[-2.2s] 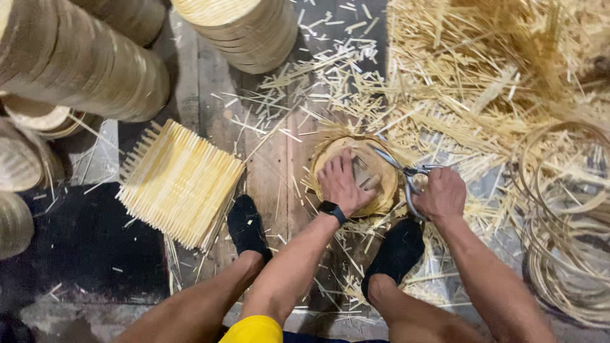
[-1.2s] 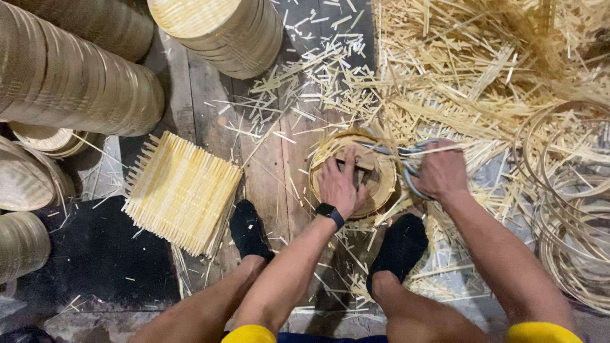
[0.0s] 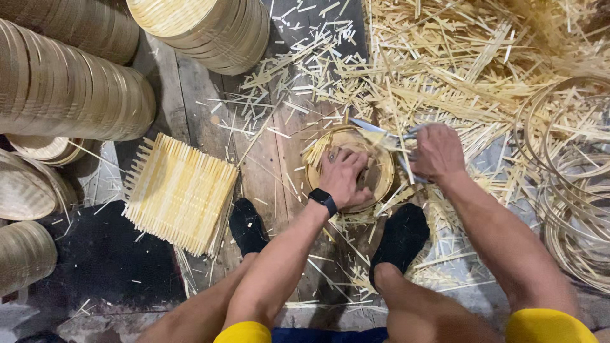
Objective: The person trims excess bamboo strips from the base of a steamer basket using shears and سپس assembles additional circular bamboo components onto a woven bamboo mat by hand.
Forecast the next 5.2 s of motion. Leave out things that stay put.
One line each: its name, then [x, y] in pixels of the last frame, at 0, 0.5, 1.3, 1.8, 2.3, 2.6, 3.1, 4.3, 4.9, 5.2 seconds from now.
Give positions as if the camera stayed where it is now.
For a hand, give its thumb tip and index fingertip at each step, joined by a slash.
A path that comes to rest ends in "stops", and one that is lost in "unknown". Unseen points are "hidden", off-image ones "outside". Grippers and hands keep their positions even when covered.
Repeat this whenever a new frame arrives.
large metal shears: [396, 143] [409, 144] [408, 144] [403, 144] [482, 171] [453, 176] [452, 115] stops
round wooden mold with handle: [352, 171] [346, 172] [350, 170] [348, 171] [344, 162] [342, 164] [348, 172] [351, 179] [352, 170] [370, 168]
round woven bamboo tray: [350, 171] [346, 171] [350, 170] [348, 171] [344, 162] [342, 164] [348, 171] [351, 180] [352, 170] [361, 161]
left hand: [365, 191]/[363, 153] [372, 188]/[382, 161] [356, 198]/[360, 148] [342, 191]/[368, 160] [352, 166]/[332, 138] [347, 167]/[330, 141] [350, 125]/[345, 126] [316, 160]/[311, 158] [327, 192]/[326, 187] [342, 184]/[340, 164]
right hand: [424, 153]/[433, 141] [427, 160]/[437, 151] [431, 154]/[437, 153] [414, 159]/[435, 144] [471, 185]/[485, 189] [459, 180]/[466, 183] [446, 149]/[465, 135] [391, 185]/[392, 191] [384, 191]/[385, 192] [375, 181]/[401, 163]

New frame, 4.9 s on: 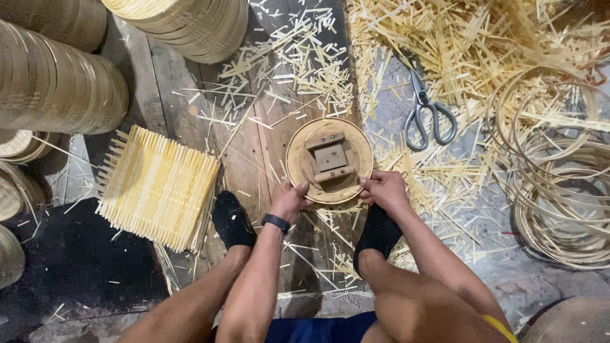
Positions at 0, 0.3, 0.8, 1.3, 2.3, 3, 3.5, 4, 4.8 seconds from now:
round wooden mold with handle: [330, 160] [346, 155] [375, 158] [403, 158] [409, 159] [327, 160] [319, 155] [317, 150] hidden
round woven bamboo tray: [330, 160] [337, 149] [309, 153] [305, 136] outside outside stops
woven bamboo mat: [158, 188] [158, 188] [158, 188] [158, 188] [158, 188] [158, 188] [153, 187] [131, 190] [312, 150]
left hand: [305, 182]/[304, 177] [319, 171]/[316, 152] [259, 145]/[270, 145] [280, 184]/[297, 175] [139, 22]/[161, 13] [286, 153]/[283, 146] [192, 201]/[177, 190] [134, 185]/[139, 181] [268, 161]/[265, 157]
right hand: [361, 179]/[362, 180] [351, 167]/[376, 150] [394, 169]/[388, 158] [418, 168]/[416, 152] [427, 166]/[428, 152] [361, 142]/[346, 140] [345, 165]/[340, 161] [372, 165]/[361, 169] [352, 158]/[357, 147]

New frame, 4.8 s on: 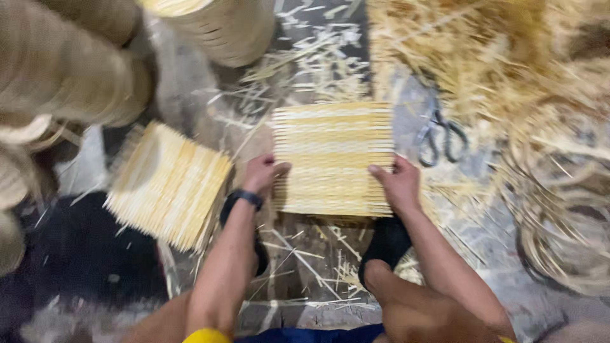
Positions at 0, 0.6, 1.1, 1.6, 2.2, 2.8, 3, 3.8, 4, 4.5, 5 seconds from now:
thin bamboo hoop: hidden [580, 154] outside [409, 285] [371, 290] [374, 254] [335, 195] [328, 208] [321, 182] [330, 169] [329, 165]
left hand: [287, 167]/[283, 163] [275, 154]/[256, 147] [284, 144]/[274, 131] [352, 208]/[371, 202] [295, 189]/[313, 218] [303, 165]/[316, 207] [266, 158]/[291, 170] [275, 155]/[268, 179] [262, 149]/[265, 167] [283, 152]/[281, 149] [287, 158]/[283, 152]
right hand: [371, 170]/[376, 160] [558, 180]/[557, 181] outside [431, 221]/[433, 194] [309, 241]/[310, 231] [314, 202]/[323, 190] [382, 137]/[372, 140] [368, 165]/[373, 187] [396, 153]/[374, 172] [379, 156]/[384, 147] [372, 158]/[378, 152]

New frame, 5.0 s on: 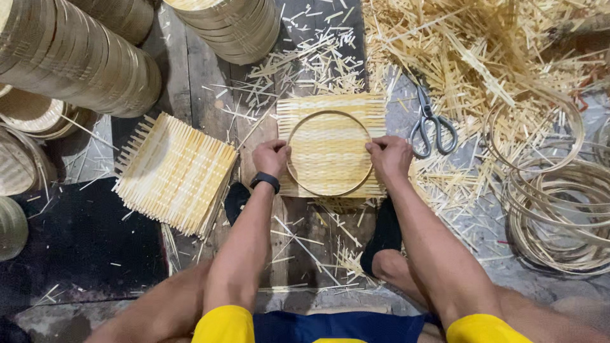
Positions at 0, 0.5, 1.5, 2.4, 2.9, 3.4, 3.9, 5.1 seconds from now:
woven bamboo mat: [331, 146] [331, 146] [331, 146] [340, 129] [338, 122] [327, 135] stops
thin bamboo hoop: [329, 152] [330, 155] [327, 153] [336, 146] [333, 140] [327, 143] [326, 142] [323, 139]
left hand: [289, 147]/[285, 142] [290, 150]/[286, 148] [287, 148]/[283, 145] [326, 106]/[326, 101] [323, 102]/[324, 102] [325, 96]/[323, 100] [327, 97]/[319, 110] [324, 117]/[310, 116]
right hand: [369, 143]/[374, 138] [372, 144]/[376, 143] [369, 144]/[374, 142] [307, 183]/[308, 155] [309, 178]/[305, 152] [333, 95]/[341, 112] [347, 103]/[351, 123] [396, 111]/[403, 117]

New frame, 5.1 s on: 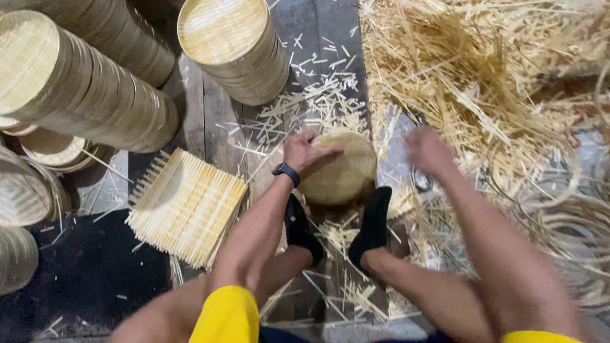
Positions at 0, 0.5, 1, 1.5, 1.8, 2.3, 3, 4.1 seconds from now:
large metal shears: [421, 173] [421, 173] [426, 175] [393, 173] [393, 171] [379, 166] [393, 172] [391, 173]
round wooden mold with handle: [338, 170] [339, 188] [347, 178] [349, 182] [350, 183] stops
woven bamboo mat: [338, 164] [339, 185] [345, 177] [348, 181] [349, 182] [350, 188] stops
thin bamboo hoop: [338, 168] [339, 187] [345, 177] [349, 181] [349, 182] [350, 187] stops
left hand: [339, 148]/[326, 148] [339, 213]/[325, 189] [361, 192]/[332, 154] [366, 184]/[333, 160] [361, 194]/[341, 158] [351, 204]/[354, 163] [361, 200]/[354, 172] [359, 211]/[341, 167]
right hand: [405, 142]/[412, 147] [433, 188]/[443, 182] [425, 200]/[426, 196] [391, 184]/[409, 167] [402, 177]/[415, 172] [399, 177]/[408, 162] [393, 184]/[415, 176] [402, 182]/[410, 174]

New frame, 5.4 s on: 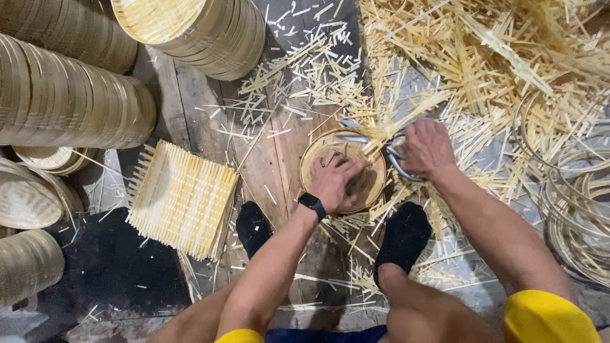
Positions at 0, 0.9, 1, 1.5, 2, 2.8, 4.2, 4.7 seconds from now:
large metal shears: [383, 143] [383, 145] [393, 146] [405, 138] [459, 120] stops
round wooden mold with handle: [344, 172] [340, 178] [336, 177] [338, 179] [349, 197] [348, 190] [365, 160] [365, 164]
woven bamboo mat: [344, 172] [340, 178] [336, 177] [338, 179] [350, 197] [348, 190] [359, 153] [358, 158]
thin bamboo hoop: [344, 172] [340, 178] [336, 177] [338, 179] [350, 197] [348, 190] [361, 156] [361, 161]
left hand: [354, 198]/[365, 161] [365, 200]/[355, 200] [360, 204]/[342, 201] [366, 213]/[357, 206] [349, 157]/[346, 154] [311, 183]/[308, 184] [336, 158]/[340, 140] [335, 147]/[341, 143]
right hand: [403, 149]/[423, 140] [406, 146]/[417, 143] [414, 151]/[423, 146] [416, 145]/[424, 142] [380, 180]/[385, 178] [384, 187]/[389, 188] [359, 170]/[364, 159] [369, 167]/[372, 161]

